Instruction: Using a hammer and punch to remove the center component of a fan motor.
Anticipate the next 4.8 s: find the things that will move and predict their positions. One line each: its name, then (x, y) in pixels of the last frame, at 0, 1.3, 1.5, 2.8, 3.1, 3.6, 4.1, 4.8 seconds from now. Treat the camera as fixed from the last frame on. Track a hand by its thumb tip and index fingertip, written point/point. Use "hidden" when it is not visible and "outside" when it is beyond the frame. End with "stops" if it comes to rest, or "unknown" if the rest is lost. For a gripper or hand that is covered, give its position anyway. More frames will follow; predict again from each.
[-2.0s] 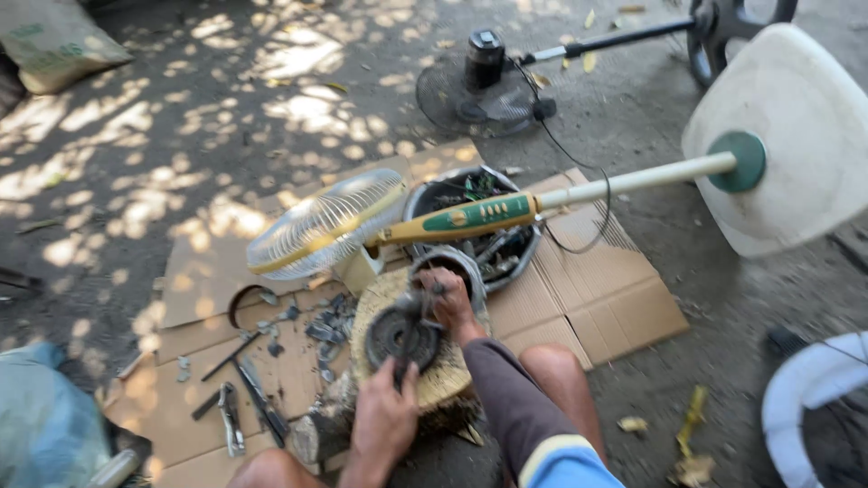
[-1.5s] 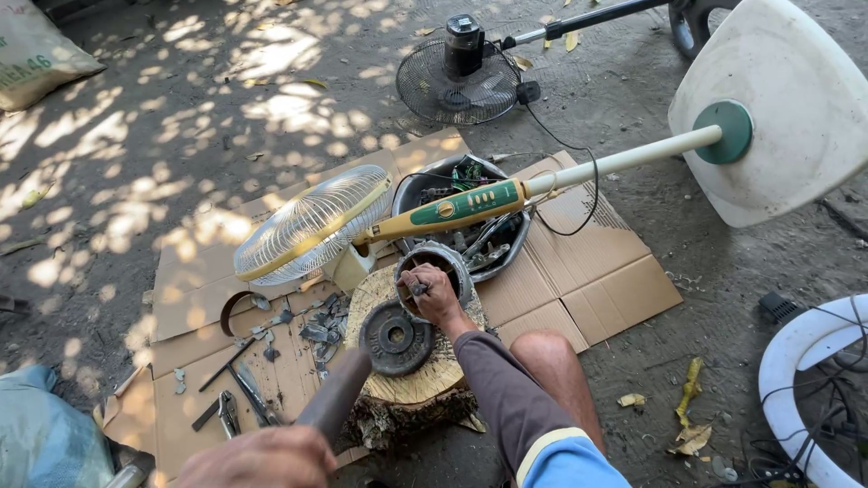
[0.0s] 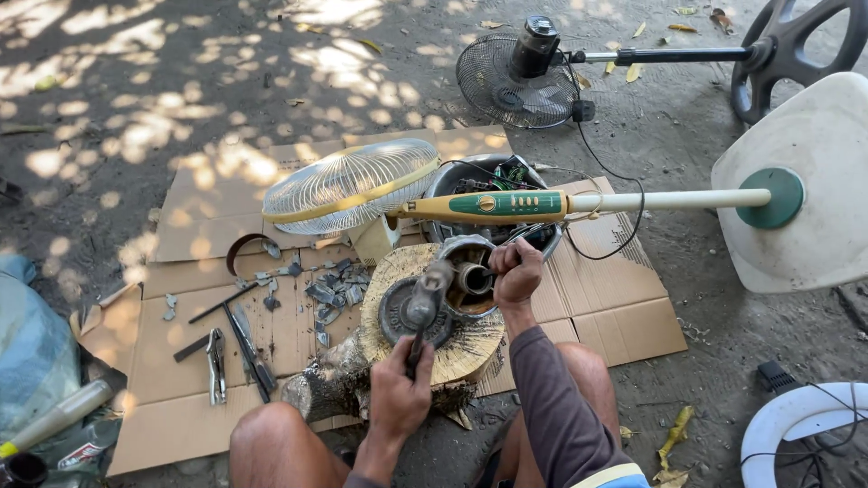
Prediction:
ball-peen hammer: (419, 332) (443, 334) (455, 335) (455, 292) (444, 331) (445, 294) (434, 324) (437, 355)
left hand: (434, 350)/(438, 351) (451, 348)/(445, 344) (467, 330)/(469, 348) (460, 304)/(460, 302) (448, 349)/(443, 344) (458, 302)/(454, 323) (459, 334)/(448, 375) (446, 360)/(443, 353)
right hand: (523, 240)/(521, 269) (508, 238)/(512, 268) (513, 239)/(516, 273) (533, 245)/(527, 271) (519, 248)/(515, 271) (507, 246)/(505, 281) (521, 240)/(514, 272) (549, 200)/(547, 223)

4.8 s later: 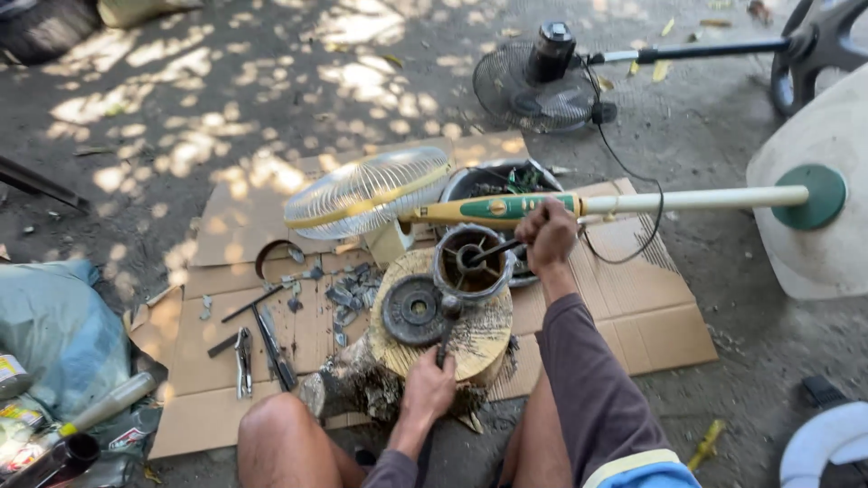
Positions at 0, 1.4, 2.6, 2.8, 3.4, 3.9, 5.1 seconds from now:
ball-peen hammer: (441, 352) (405, 313) stops
long steel punch: (513, 244) (462, 261) (453, 292) (458, 290) (464, 278) (480, 275) (465, 281)
left hand: (449, 357)/(448, 350) (477, 271)/(465, 250) (447, 297)/(463, 284) (452, 294)/(468, 282) (465, 279)/(474, 267) (484, 277)/(489, 272) (469, 280)/(472, 274)
right hand: (548, 198)/(546, 221) (481, 291)/(468, 258) (484, 299)/(486, 265) (487, 298)/(488, 265) (488, 299)/(487, 264) (489, 290)/(483, 264) (481, 296)/(485, 266)

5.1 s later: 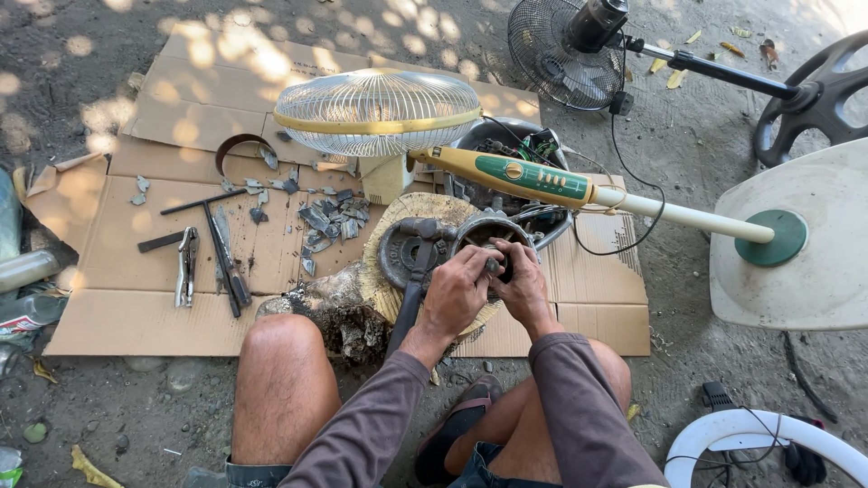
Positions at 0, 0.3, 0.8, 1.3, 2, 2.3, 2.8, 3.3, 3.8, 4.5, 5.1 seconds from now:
long steel punch: (491, 266) (470, 287) (419, 248) (419, 261) (404, 299) (417, 266) (423, 273) (455, 260) (490, 277) (512, 275) (491, 277)
left hand: (496, 266)/(502, 261) (466, 286)/(484, 286) (365, 227)/(372, 225) (376, 238)/(386, 242) (376, 241)/(375, 240) (368, 231)/(366, 234) (374, 252)/(373, 254) (440, 241)/(443, 242) (503, 274)/(508, 274) (499, 278)/(517, 270) (483, 274)/(493, 271)
right hand: (482, 280)/(496, 251) (478, 281)/(497, 252) (474, 279)/(494, 249) (475, 278)/(497, 248) (475, 279)/(496, 248) (475, 279)/(496, 250) (472, 278)/(493, 248) (474, 281)/(494, 249) (485, 278)/(490, 246) (481, 278)/(483, 255) (484, 272)/(478, 251)

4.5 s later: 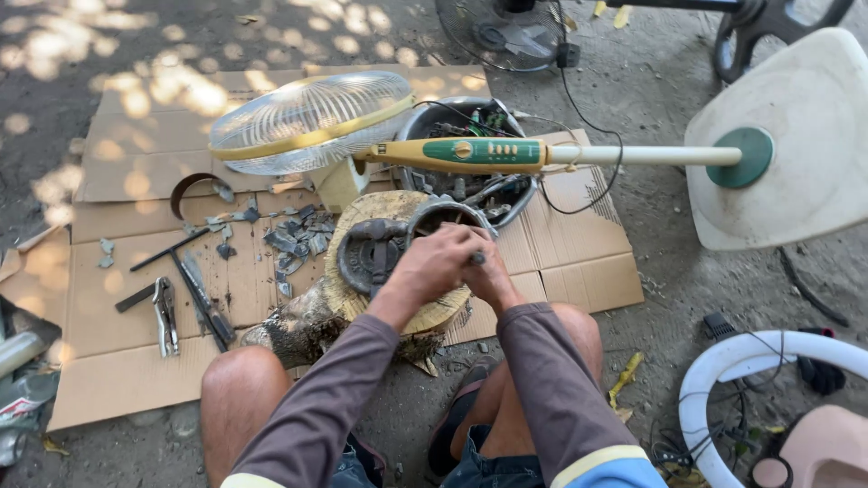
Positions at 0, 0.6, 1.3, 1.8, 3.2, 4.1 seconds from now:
ball-peen hammer: (378, 271) (378, 271) (382, 286) (474, 299) (457, 311) (444, 311)
long steel punch: (476, 258) (455, 265) (464, 255) hidden hidden (447, 252)
left hand: (461, 264)/(477, 252) (445, 264)/(455, 259) (392, 304)/(373, 280) (461, 326)/(462, 316) (440, 342)/(447, 312) (440, 353)/(440, 343)
right hand: (451, 267)/(446, 245) (448, 261)/(436, 243) (450, 228)/(437, 248) (441, 238)/(438, 247) (424, 242)/(419, 251) (431, 240)/(418, 251)

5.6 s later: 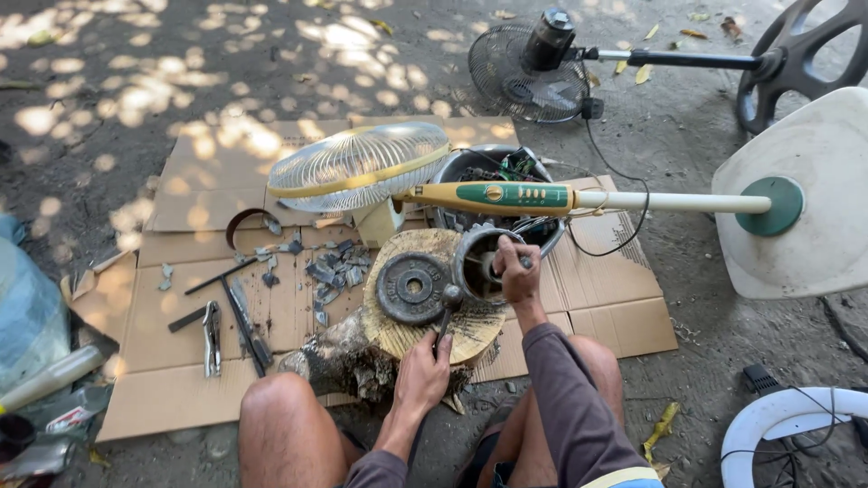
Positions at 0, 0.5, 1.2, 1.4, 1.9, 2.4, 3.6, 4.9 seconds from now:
ball-peen hammer: (441, 336) (448, 324) (456, 328) stops
long steel punch: (517, 263) (502, 274) (512, 259) (501, 271) (505, 259) (506, 257) (504, 256) (498, 252)
round metal motor housing: (491, 264) (476, 261) (476, 261) (476, 261) (471, 259) stops
right hand: (503, 241)/(501, 272) (479, 253)/(486, 287) (499, 236)/(502, 275) (481, 250)/(493, 283) (492, 238)/(499, 276) (490, 235)/(495, 272) (494, 230)/(493, 269) (477, 232)/(488, 265)

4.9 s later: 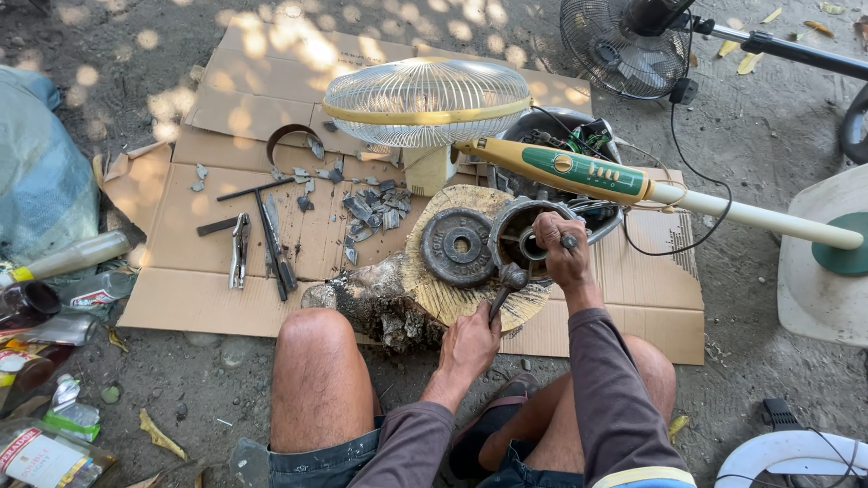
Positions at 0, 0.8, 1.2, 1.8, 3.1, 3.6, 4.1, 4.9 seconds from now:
ball-peen hammer: (495, 309) (494, 312) (489, 310) (512, 280) (527, 288) (518, 319) (504, 282) (512, 283)
long steel punch: (563, 241) (548, 241) (548, 249) (530, 256) hidden (527, 251) (525, 238) hidden
round metal motor housing: (533, 240) (537, 238) (544, 243) (579, 252) stops
left hand: (499, 319)/(492, 321) (498, 318)/(492, 321) (492, 318)/(488, 322) (522, 316)/(524, 318) (533, 312)/(524, 309) (602, 386)/(593, 378) (509, 311)/(498, 309) (517, 307)/(513, 315)
right hand: (546, 215)/(547, 252) (527, 217)/(528, 248) (528, 223)/(509, 239) (519, 237)/(517, 246) (511, 238)/(511, 236) (521, 228)/(504, 248) (513, 228)/(505, 234) (495, 240)/(501, 230)

